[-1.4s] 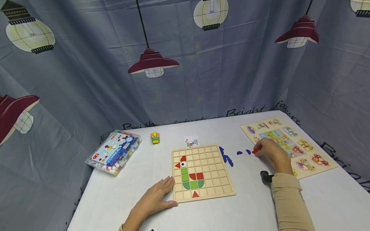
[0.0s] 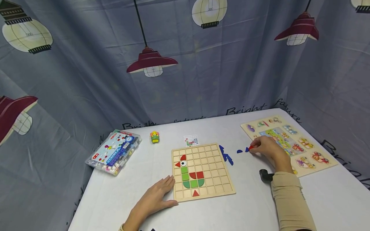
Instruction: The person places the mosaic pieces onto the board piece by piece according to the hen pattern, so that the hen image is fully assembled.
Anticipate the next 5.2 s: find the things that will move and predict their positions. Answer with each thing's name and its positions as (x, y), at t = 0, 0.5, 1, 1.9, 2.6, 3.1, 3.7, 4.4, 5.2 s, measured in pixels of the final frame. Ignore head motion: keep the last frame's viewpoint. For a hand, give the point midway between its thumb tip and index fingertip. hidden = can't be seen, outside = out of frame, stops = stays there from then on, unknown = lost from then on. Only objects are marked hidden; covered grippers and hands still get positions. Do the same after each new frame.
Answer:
red quarter-circle mosaic piece: (252, 147) (250, 147) (237, 149) (210, 169) (206, 173) stops
right hand: (254, 151) (250, 150) (239, 151) (214, 172) (210, 176) (210, 176) (209, 176) (211, 173) (231, 159)

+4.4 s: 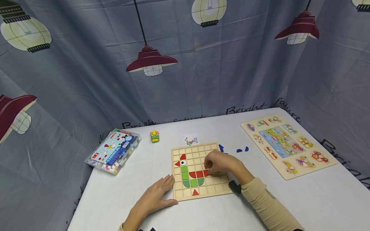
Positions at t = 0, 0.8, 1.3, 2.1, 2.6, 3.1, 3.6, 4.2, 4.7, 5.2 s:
blue semicircle mosaic piece: (231, 162) (231, 162) (234, 163) (234, 162) (233, 162) (230, 162) (212, 164) (205, 167) stops
right hand: (211, 173) (230, 159) (238, 164) (239, 165) (238, 165) (235, 164) (217, 167) (210, 169) stops

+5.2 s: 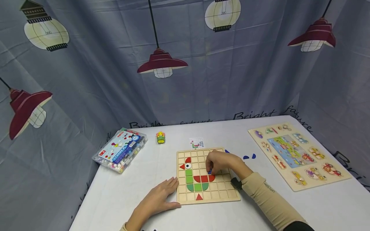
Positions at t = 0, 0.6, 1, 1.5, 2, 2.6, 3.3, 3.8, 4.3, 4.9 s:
blue semicircle mosaic piece: (227, 151) (227, 151) (227, 151) (227, 151) (227, 151) (230, 152) (229, 152) (229, 152) (229, 152) (218, 162)
right hand: (215, 175) (218, 172) (231, 163) (234, 160) (235, 158) (234, 153) (234, 154) (234, 154) (233, 153) (223, 164)

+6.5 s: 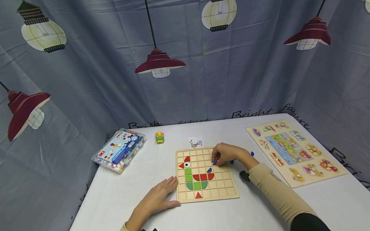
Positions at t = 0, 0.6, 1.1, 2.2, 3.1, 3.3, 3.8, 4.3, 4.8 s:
blue semicircle mosaic piece: (232, 162) (232, 162) (232, 161) (236, 161) (235, 161) (234, 161) (229, 164) (219, 169) (217, 170)
right hand: (220, 165) (227, 163) (234, 164) (240, 164) (240, 163) (239, 163) (234, 166) (225, 171) (222, 172)

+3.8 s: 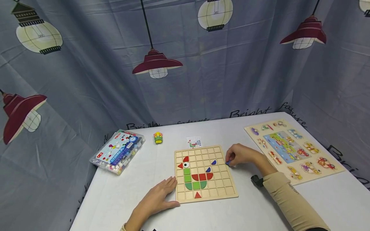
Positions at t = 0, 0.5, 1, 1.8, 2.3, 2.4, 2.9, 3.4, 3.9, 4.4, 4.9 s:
blue semicircle mosaic piece: (228, 163) (218, 168) stops
right hand: (232, 165) (223, 170) (221, 172) (220, 172) (220, 172) (220, 171) (231, 165) (242, 161) (237, 156) stops

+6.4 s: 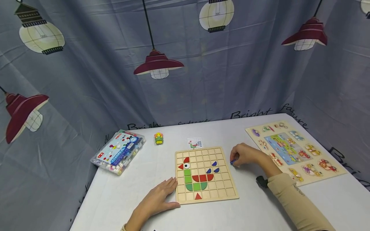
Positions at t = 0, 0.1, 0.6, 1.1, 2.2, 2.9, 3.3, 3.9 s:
blue semicircle mosaic piece: (232, 162) (231, 164) (225, 171) (219, 178) stops
right hand: (237, 164) (236, 165) (229, 174) (223, 181) (223, 182) (222, 181) (223, 179) (234, 167)

